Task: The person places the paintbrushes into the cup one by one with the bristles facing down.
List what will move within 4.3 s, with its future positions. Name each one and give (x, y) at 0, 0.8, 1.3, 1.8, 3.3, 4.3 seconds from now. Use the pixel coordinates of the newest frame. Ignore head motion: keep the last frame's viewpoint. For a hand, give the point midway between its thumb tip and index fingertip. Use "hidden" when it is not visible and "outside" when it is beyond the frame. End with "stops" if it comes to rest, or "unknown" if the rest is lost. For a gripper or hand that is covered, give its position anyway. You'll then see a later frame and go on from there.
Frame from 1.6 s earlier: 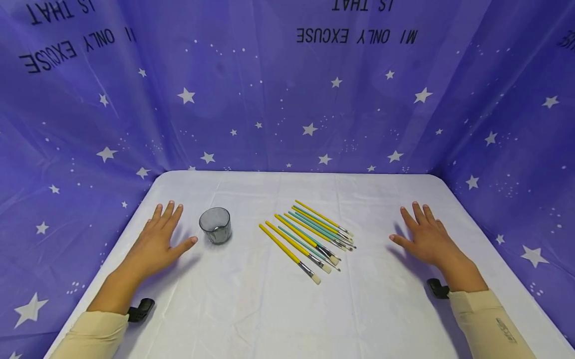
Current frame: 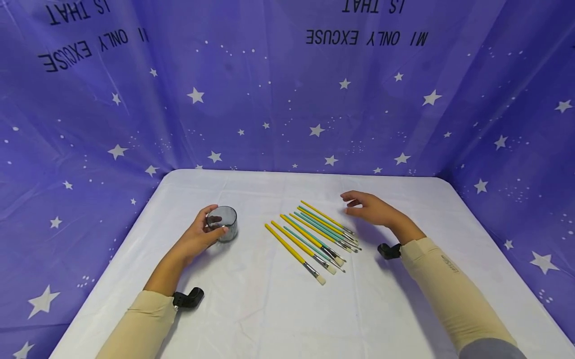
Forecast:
yellow paintbrush: (329, 218) (329, 218) (329, 218) (327, 218) (322, 213) (296, 217)
right hand: (343, 204) (315, 199) (305, 200) (305, 204) (301, 187) (292, 184)

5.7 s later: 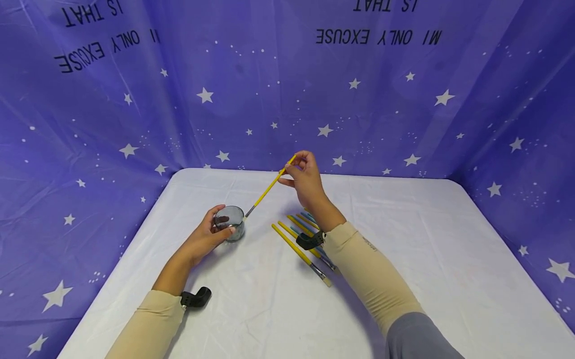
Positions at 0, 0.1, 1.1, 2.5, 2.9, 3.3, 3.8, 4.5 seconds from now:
gray translucent cup: (230, 223) (231, 224) (249, 233) (255, 236) stops
yellow paintbrush: (268, 189) (266, 191) (259, 206) (262, 210) stops
left hand: (227, 218) (229, 218) (248, 228) (253, 232) stops
right hand: (289, 161) (287, 162) (268, 180) (304, 195) (311, 202) (311, 207) stops

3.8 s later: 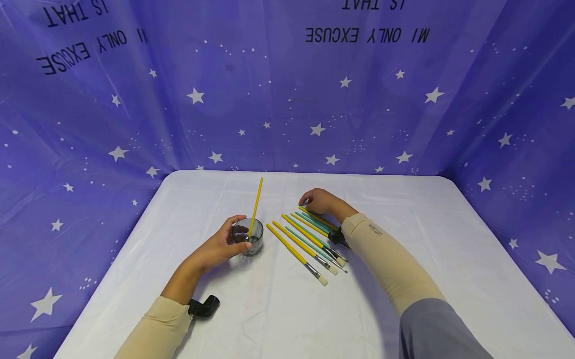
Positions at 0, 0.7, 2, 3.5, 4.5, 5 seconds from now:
teal paintbrush: (330, 224) (329, 224) (332, 221) (303, 203) (266, 201) (259, 209)
right hand: (303, 208) (304, 208) (308, 202) (305, 166) (277, 169) (265, 181)

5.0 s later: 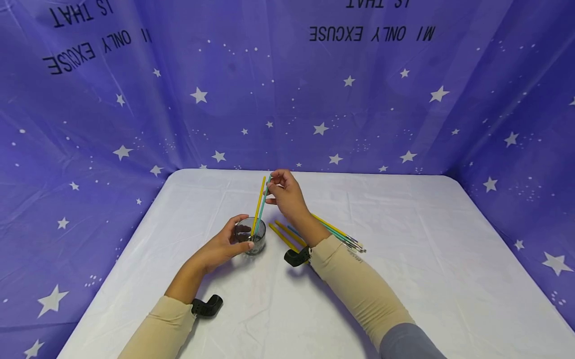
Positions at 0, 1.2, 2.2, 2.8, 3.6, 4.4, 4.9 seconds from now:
yellow paintbrush: (332, 227) (332, 227) (332, 227) (330, 227) (331, 224) (340, 212) (341, 212)
right hand: (268, 180) (283, 188) (304, 206) (303, 211) (309, 205) (320, 186) (323, 183)

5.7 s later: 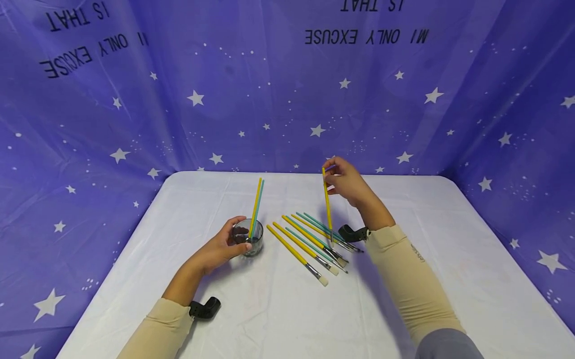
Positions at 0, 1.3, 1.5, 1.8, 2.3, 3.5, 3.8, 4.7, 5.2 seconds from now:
yellow paintbrush: (328, 207) (295, 194) (292, 190) (285, 191) (267, 201) (259, 212) stops
right hand: (324, 173) (308, 162) (307, 158) (299, 159) (278, 172) (268, 183) (283, 190) (307, 211) (307, 214)

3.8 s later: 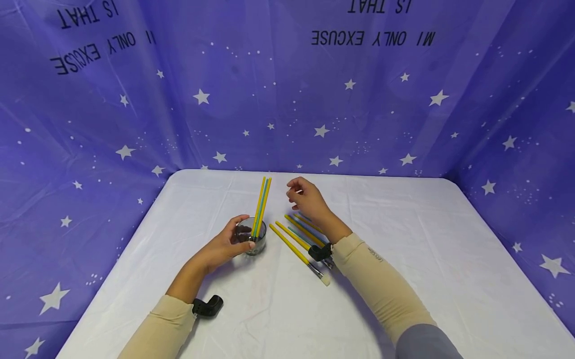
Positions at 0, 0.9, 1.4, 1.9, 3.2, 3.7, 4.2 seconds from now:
teal paintbrush: (335, 232) (335, 232) (335, 232) (335, 232) (333, 222) (321, 223) (307, 220)
right hand: (287, 190) (310, 211) (310, 214) (311, 216) (310, 197) (311, 188) (311, 182)

